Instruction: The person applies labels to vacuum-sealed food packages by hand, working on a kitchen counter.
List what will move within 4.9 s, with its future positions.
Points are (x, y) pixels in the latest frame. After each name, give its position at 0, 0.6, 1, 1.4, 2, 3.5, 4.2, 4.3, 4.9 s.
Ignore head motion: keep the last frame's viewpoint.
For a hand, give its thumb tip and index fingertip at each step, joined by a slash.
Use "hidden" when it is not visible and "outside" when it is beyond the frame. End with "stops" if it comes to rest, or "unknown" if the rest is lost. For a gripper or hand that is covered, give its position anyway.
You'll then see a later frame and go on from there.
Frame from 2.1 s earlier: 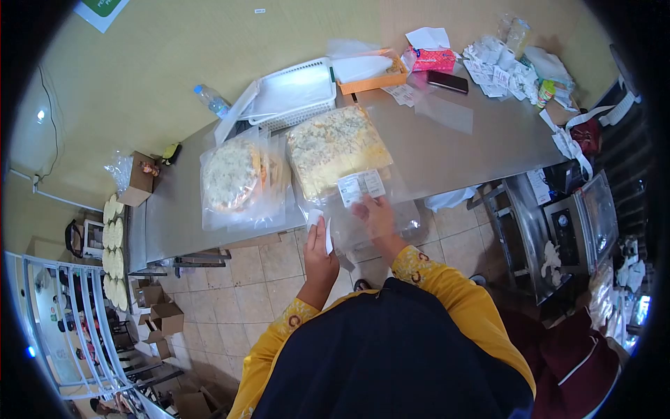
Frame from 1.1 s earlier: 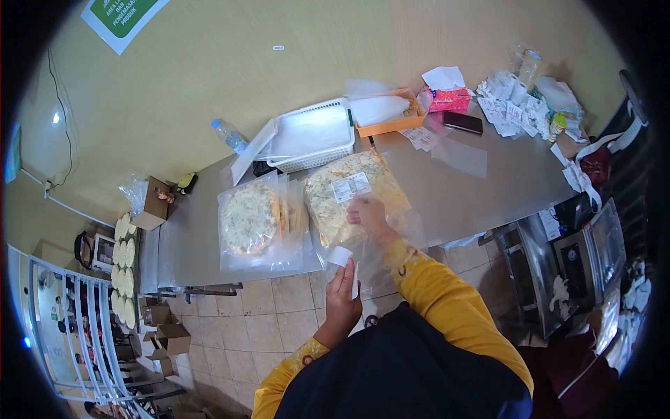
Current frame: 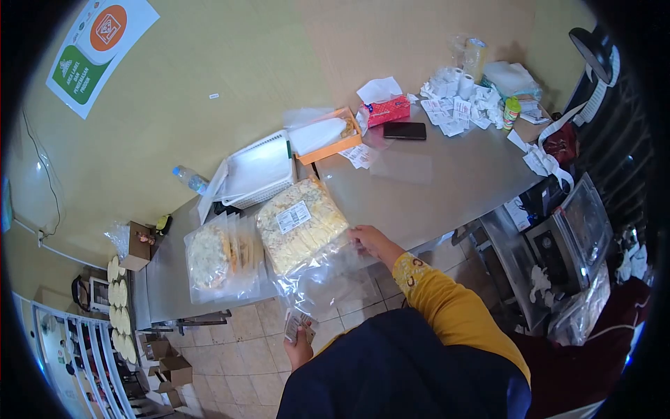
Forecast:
square pizza in clear bag: (301, 227) (411, 184) (450, 182) stops
stack of printed labels: (294, 326) (326, 298) (328, 287) (335, 292) (293, 331) (273, 349) (272, 346) (274, 345) (266, 343)
white printed label: (293, 217) (398, 175) (449, 171) stops
left hand: (301, 327)/(297, 318) (331, 303)/(323, 290) (342, 293)/(338, 283) (332, 284)/(340, 269) (282, 321)/(302, 311) (249, 343)/(284, 334) (257, 343)/(280, 332) (257, 342)/(280, 331) (271, 349)/(269, 330)
right hand: (346, 231)/(350, 236) (458, 161)/(456, 163) (503, 193)/(509, 192) (369, 273)/(370, 267) (314, 317)/(310, 310) (270, 356)/(273, 353) (280, 350)/(287, 344) (285, 348)/(290, 341) (281, 351)/(282, 341)

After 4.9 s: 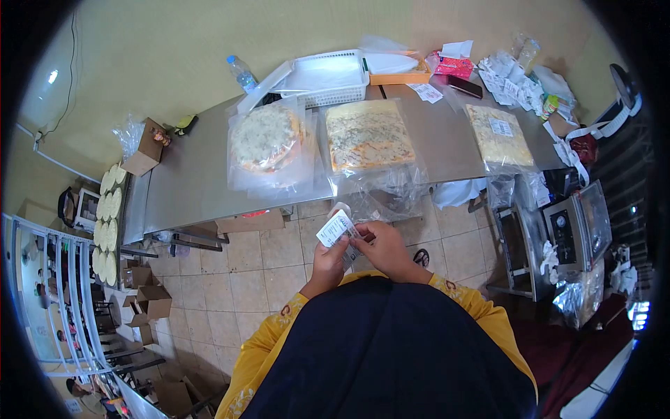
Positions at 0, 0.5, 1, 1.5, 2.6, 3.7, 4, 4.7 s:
right hand: (356, 241)/(358, 230) (359, 242)/(365, 238) (371, 234)/(371, 225) (380, 215)/(385, 203) (360, 240)/(358, 227) (366, 240)/(363, 233) (366, 232)/(367, 234) (360, 234)/(363, 232)

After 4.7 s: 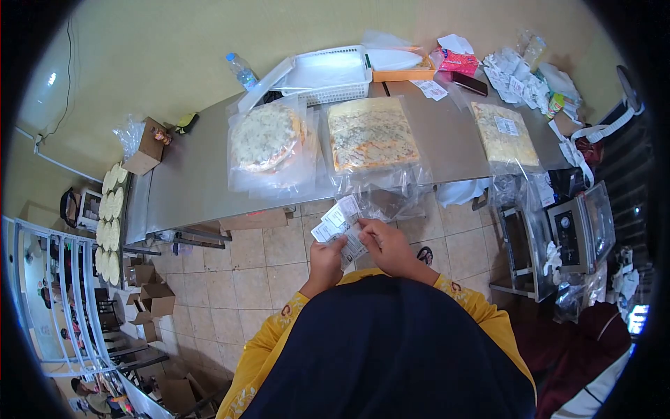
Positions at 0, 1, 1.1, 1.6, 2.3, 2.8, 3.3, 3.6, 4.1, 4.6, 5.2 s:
stack of printed labels: (336, 226) (335, 231) (336, 234) (342, 239) (333, 238) (326, 223) (317, 213) (315, 210) (314, 213) (322, 212) (321, 209)
white printed label: hidden hidden hidden (379, 242) (400, 239) (389, 250) (374, 256) (374, 252) (370, 225) (372, 226) (389, 241)
left hand: (345, 239)/(344, 226) (350, 240)/(348, 229) (353, 240)/(350, 231) (351, 243)/(350, 232) (344, 235)/(339, 231) (339, 225)/(334, 221) (332, 215)/(327, 209) (330, 213)/(324, 207) (331, 217)/(325, 210) (339, 217)/(331, 209) (336, 209)/(332, 205)
right hand: (363, 239)/(366, 236) (361, 235)/(366, 230) (358, 234)/(362, 229) (388, 238)/(390, 238) (406, 244)/(404, 239) (396, 252)/(392, 247) (378, 254)/(371, 250) (379, 249)/(369, 243) (375, 214)/(371, 214) (382, 204)/(374, 223) (392, 237)/(389, 234)

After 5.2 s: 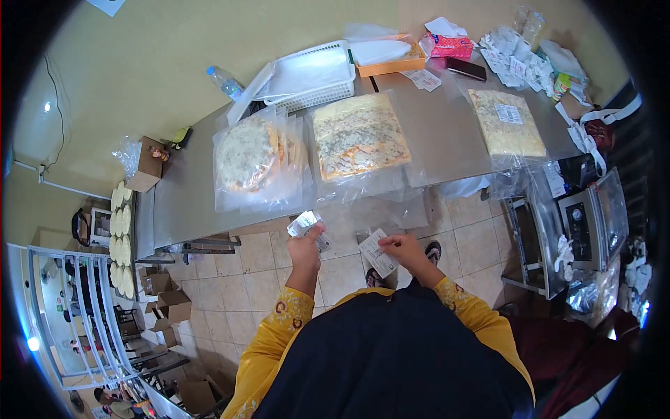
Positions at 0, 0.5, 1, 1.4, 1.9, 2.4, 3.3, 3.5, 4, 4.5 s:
square pizza in clear bag: (360, 138) (361, 138) (360, 137) (360, 138) (361, 137) (361, 135) (359, 139) (360, 139) (372, 132) (503, 106)
stack of printed labels: (305, 225) (306, 225) (310, 231) (310, 232) (324, 237) (327, 236) (328, 250) (326, 250) (349, 238) (453, 166)
white printed label: (379, 252) (364, 260) (383, 218) (377, 185) (371, 143) (357, 127) (355, 130) (356, 130) (368, 123) hidden
left hand: (320, 225)/(316, 220) (320, 224)/(315, 220) (325, 231)/(319, 225) (327, 232)/(322, 226) (341, 237)/(340, 235) (345, 234)/(343, 233) (345, 255)/(342, 252) (344, 255)/(341, 251) (370, 240)/(368, 241) (470, 173)/(466, 170)
right hand: (383, 248)/(381, 245) (370, 257)/(361, 246) (395, 223)/(394, 208) (381, 197)/(388, 182) (369, 160)/(377, 143) (351, 146)/(366, 130) (448, 193)/(445, 198) (416, 167)/(424, 178) (428, 124)/(421, 121) (542, 106)/(536, 98)

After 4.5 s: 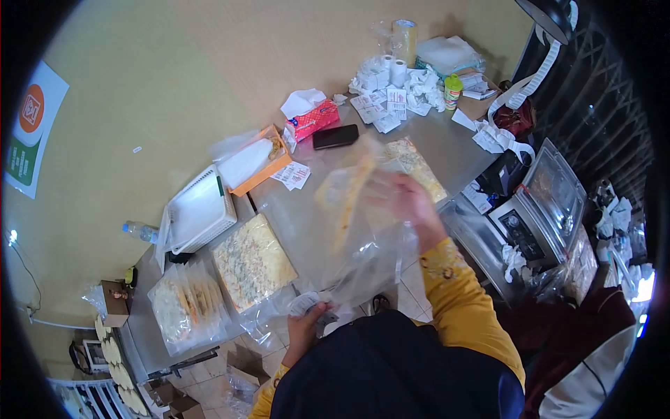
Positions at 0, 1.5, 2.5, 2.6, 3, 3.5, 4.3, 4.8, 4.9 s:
square pizza in clear bag: (354, 201) (399, 174) stops
stack of printed labels: (304, 305) (257, 368) (235, 390) (235, 390) (235, 384) (245, 380) (251, 375) (255, 372) (256, 371)
white printed label: hidden hidden hidden hidden hidden hidden (270, 377) (333, 340) (339, 331)
left hand: (322, 305)/(321, 300) (245, 358)/(263, 346) (212, 393)/(232, 371) (213, 393)/(234, 371) (226, 396)/(238, 373) (249, 381)/(249, 370) (253, 380)/(250, 368) (260, 372)/(255, 366) (262, 371)/(257, 364)
right hand: (400, 178)/(388, 175) (272, 351)/(268, 348) (240, 403)/(241, 399) (240, 403)/(240, 399) (246, 396)/(249, 387) (258, 385)/(254, 377) (272, 373)/(278, 372) (338, 339)/(340, 337) (342, 333)/(342, 330)

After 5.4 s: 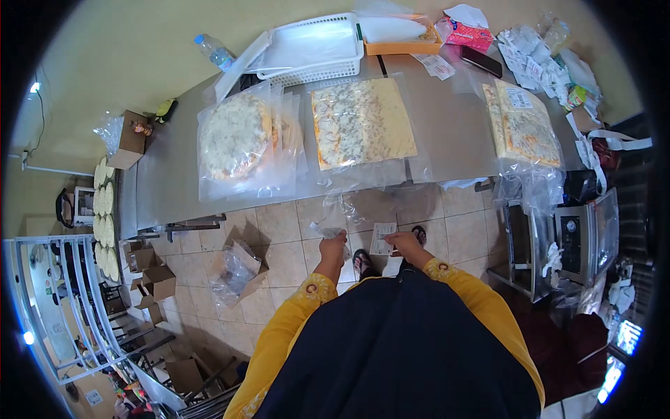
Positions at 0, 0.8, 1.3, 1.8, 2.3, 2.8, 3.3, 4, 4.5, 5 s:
stack of printed labels: (330, 233) (330, 232) (323, 235) (322, 236) (312, 214) (317, 214) (314, 213) (327, 207) (331, 213) (331, 237)
white printed label: (384, 238) (367, 232) (369, 229) (376, 222) (376, 227) (367, 253) (368, 209) (367, 118) (360, 107) (360, 107)
left hand: (344, 231)/(343, 234) (348, 236)/(339, 226) (341, 237)/(333, 230) (342, 236)/(330, 230) (320, 218)/(315, 211) (333, 224)/(323, 209) (329, 225)/(323, 211) (338, 224)/(335, 207) (340, 226)/(337, 210) (335, 245)/(330, 233)
right hand: (385, 240)/(384, 239) (375, 238)/(370, 235) (376, 232)/(369, 232) (384, 225)/(379, 223) (382, 227)/(379, 229) (377, 254)/(368, 247) (378, 217)/(373, 204) (363, 131)/(368, 118) (346, 150)/(359, 133) (431, 234)/(429, 232)

